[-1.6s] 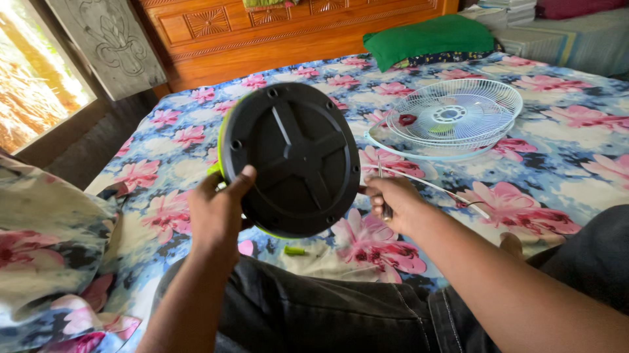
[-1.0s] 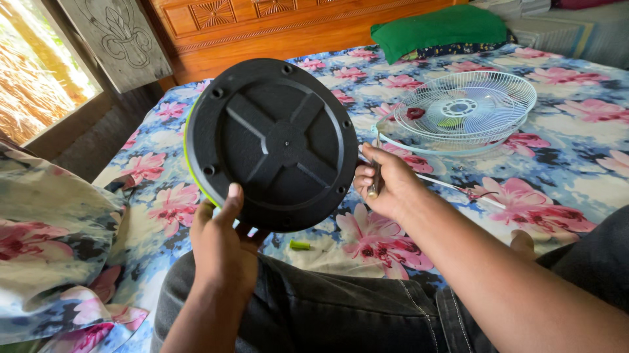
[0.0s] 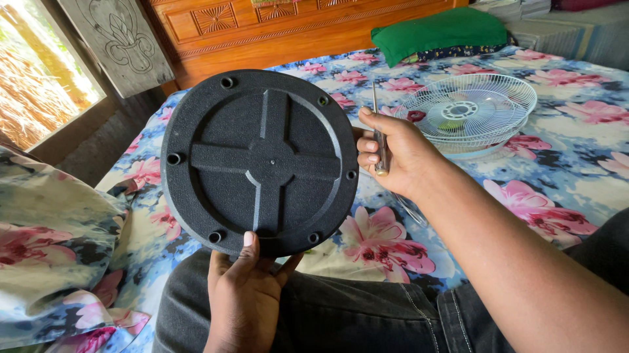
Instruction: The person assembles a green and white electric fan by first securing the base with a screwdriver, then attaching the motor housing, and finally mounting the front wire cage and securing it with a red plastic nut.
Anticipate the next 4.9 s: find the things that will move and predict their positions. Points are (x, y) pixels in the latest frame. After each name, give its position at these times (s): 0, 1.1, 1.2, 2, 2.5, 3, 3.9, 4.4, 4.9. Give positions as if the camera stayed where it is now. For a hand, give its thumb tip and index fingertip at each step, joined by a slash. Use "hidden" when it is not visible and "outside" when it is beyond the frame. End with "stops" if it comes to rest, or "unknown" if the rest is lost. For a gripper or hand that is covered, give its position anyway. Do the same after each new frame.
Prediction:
green and white fan body with round black base: (261, 163) (278, 154) (284, 157) (301, 186) (336, 191) (348, 200) (358, 202) stops
screwdriver with dark handle: (378, 132) (389, 141) (395, 144) (404, 112) (432, 100) (433, 120) (475, 161) (470, 172) (467, 168)
left hand: (250, 235)/(247, 224) (261, 210)/(255, 207) (275, 219)/(270, 216) (329, 264)/(313, 262) (372, 254)/(381, 255) (394, 150)/(389, 143) (408, 164)/(393, 150) (393, 158)/(388, 147) (396, 159)/(388, 147)
right hand: (364, 110)/(369, 121) (376, 118)/(381, 126) (379, 120)/(384, 124) (378, 104)/(382, 110) (404, 95)/(405, 98) (408, 120)/(406, 129) (449, 157)/(451, 145) (443, 166)/(443, 163) (436, 165)/(435, 161)

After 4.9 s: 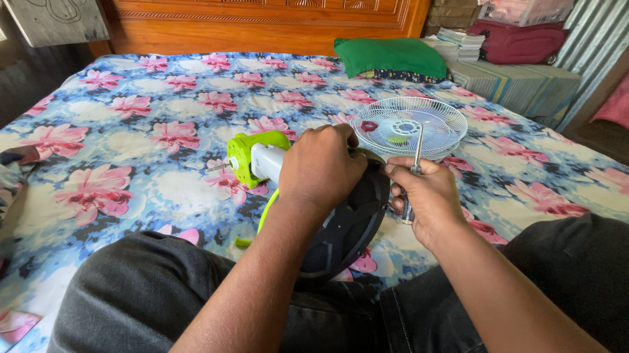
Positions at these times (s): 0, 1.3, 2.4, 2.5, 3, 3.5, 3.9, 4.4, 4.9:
screwdriver with dark handle: (414, 174) (409, 177) (411, 186) (409, 189) (419, 198) (408, 184) (418, 201) (424, 202) (412, 190)
left hand: (356, 156)/(349, 144) (351, 155)/(347, 146) (352, 155)/(347, 147) (353, 156)/(347, 147) (347, 169)/(343, 127) (334, 191)/(321, 152) stops
right hand: (388, 168)/(388, 164) (381, 171)/(392, 170) (405, 196)/(404, 179) (412, 195)/(408, 194) (413, 184)/(410, 198) (407, 191)/(402, 183) (408, 187)/(410, 197) (418, 193)/(409, 187) (416, 182)/(388, 184)

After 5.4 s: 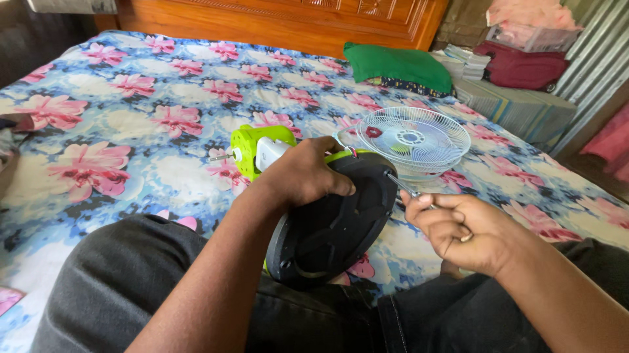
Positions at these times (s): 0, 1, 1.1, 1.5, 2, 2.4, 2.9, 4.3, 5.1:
green and white fan body with round black base: (319, 203) (313, 189) (301, 177) (237, 138) (234, 148) (242, 156) (261, 177) (243, 109) (289, 152)
screwdriver with dark handle: (427, 204) (448, 204) (438, 203) (359, 218) (338, 205) (326, 197) (373, 197) (356, 181) (316, 219)
left hand: (348, 193)/(336, 151) (292, 144)/(297, 156) (279, 131)/(287, 140) (193, 85)/(215, 98) (189, 106)/(217, 110) (222, 114)/(251, 112) (223, 133)/(236, 152) (188, 44)/(186, 64) (293, 147)/(264, 134)
right hand: (426, 193)/(402, 194) (430, 186)/(437, 200) (421, 188)/(428, 198) (350, 225)/(360, 235) (306, 200)/(299, 187) (318, 205)/(320, 200) (353, 195)/(355, 190) (337, 168)/(331, 166) (302, 211)/(297, 207)

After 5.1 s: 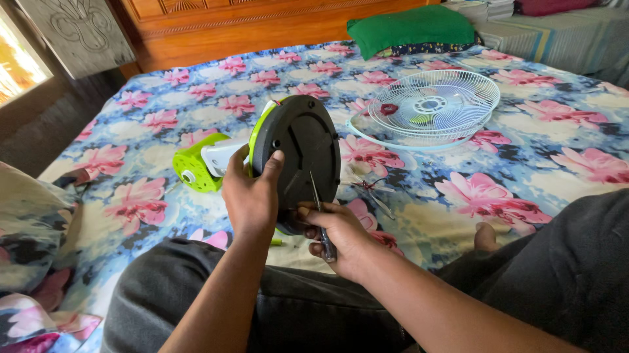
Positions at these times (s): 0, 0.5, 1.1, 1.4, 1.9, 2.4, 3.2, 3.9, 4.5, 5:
screwdriver with dark handle: (321, 218) (320, 231) (323, 231) (329, 233) (349, 237) (340, 237) (338, 237) (336, 237) (344, 233) (341, 234)
left hand: (277, 154)/(251, 147) (290, 172)/(260, 163) (273, 195)/(269, 165) (297, 221)/(266, 192) (298, 231)/(267, 214) (298, 231)/(268, 214) (303, 233)/(271, 212) stops
right hand: (305, 213)/(300, 209) (303, 229)/(300, 226) (302, 239)/(302, 235) (314, 232)/(307, 231) (350, 253)/(335, 241) (345, 251)/(334, 235) (344, 250)/(332, 249) (340, 249)/(331, 251) (345, 244)/(344, 244) (343, 246)/(334, 238)

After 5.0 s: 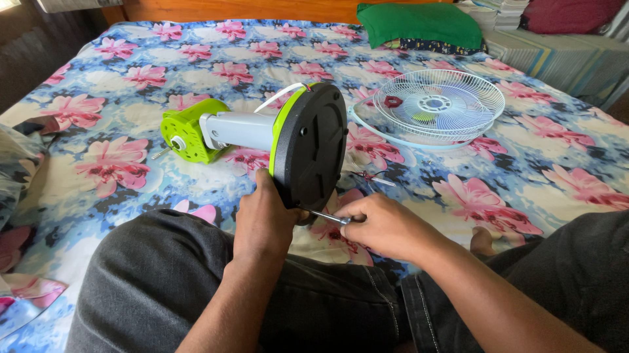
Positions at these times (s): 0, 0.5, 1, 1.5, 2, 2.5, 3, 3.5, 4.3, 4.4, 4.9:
right hand: (344, 233)/(334, 224) (345, 228)/(337, 216) (344, 225)/(340, 212) (343, 224)/(337, 231) (331, 222)/(335, 220) (335, 221)/(334, 224) (346, 217)/(344, 223) (335, 214)/(325, 229) (345, 215)/(342, 224) (337, 212)/(337, 217) (341, 219)/(327, 218)

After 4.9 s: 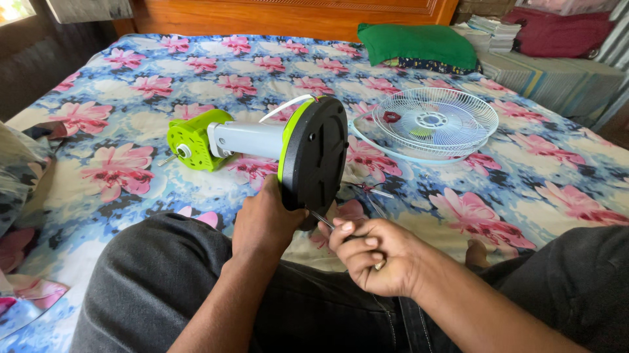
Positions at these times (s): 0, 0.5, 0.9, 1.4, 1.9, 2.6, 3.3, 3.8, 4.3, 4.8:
screwdriver with dark handle: (342, 235) (346, 231) (351, 234) (325, 202) (318, 196) (321, 203) (343, 230) (342, 230) (343, 227) (337, 225)
right hand: (341, 226)/(327, 225) (335, 217)/(333, 231) (338, 219)/(338, 236) (308, 215)/(310, 215) (305, 209)/(306, 212) (313, 226)/(306, 209) (348, 242)/(332, 227) (345, 240)/(329, 225) (347, 237)/(331, 221) (346, 232)/(337, 231)

